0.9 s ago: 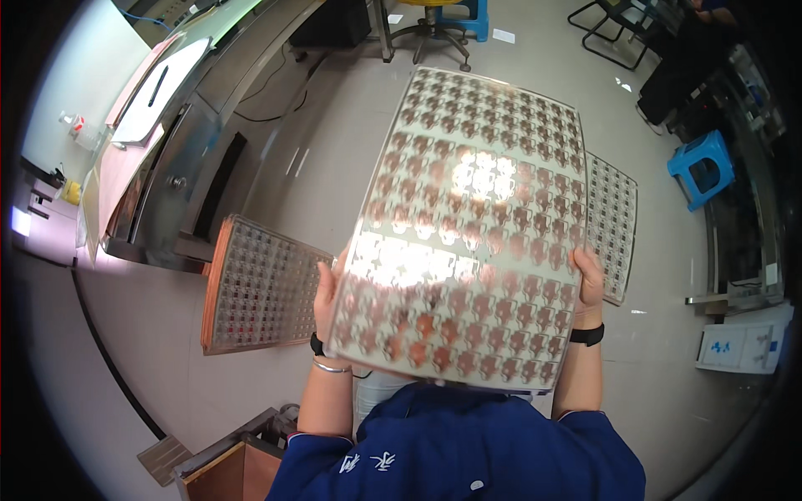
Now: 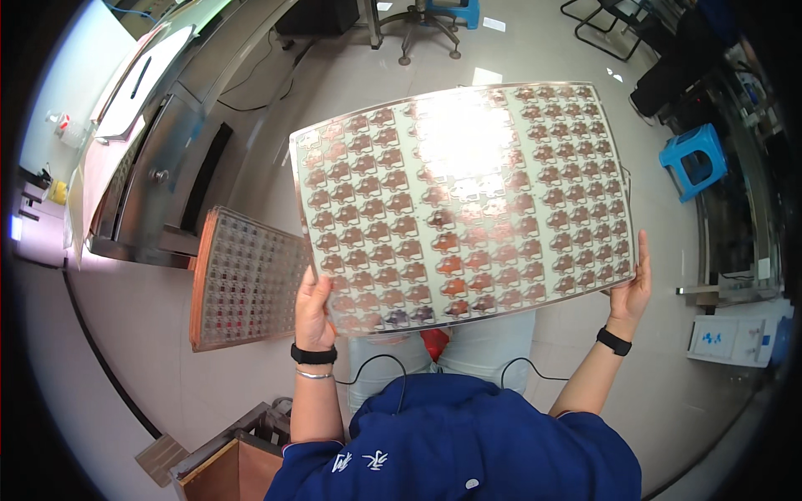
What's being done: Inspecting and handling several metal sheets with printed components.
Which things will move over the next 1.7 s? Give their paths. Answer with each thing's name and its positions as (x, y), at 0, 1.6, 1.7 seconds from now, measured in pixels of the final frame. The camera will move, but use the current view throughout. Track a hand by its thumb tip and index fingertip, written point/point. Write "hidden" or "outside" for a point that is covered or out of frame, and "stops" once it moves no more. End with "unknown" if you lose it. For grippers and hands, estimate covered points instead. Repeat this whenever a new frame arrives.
left hand: (324, 274)/(330, 255) (286, 276)/(297, 268) (284, 275)/(295, 267)
right hand: (648, 257)/(640, 231) (602, 243)/(590, 227) (603, 242)/(592, 227)

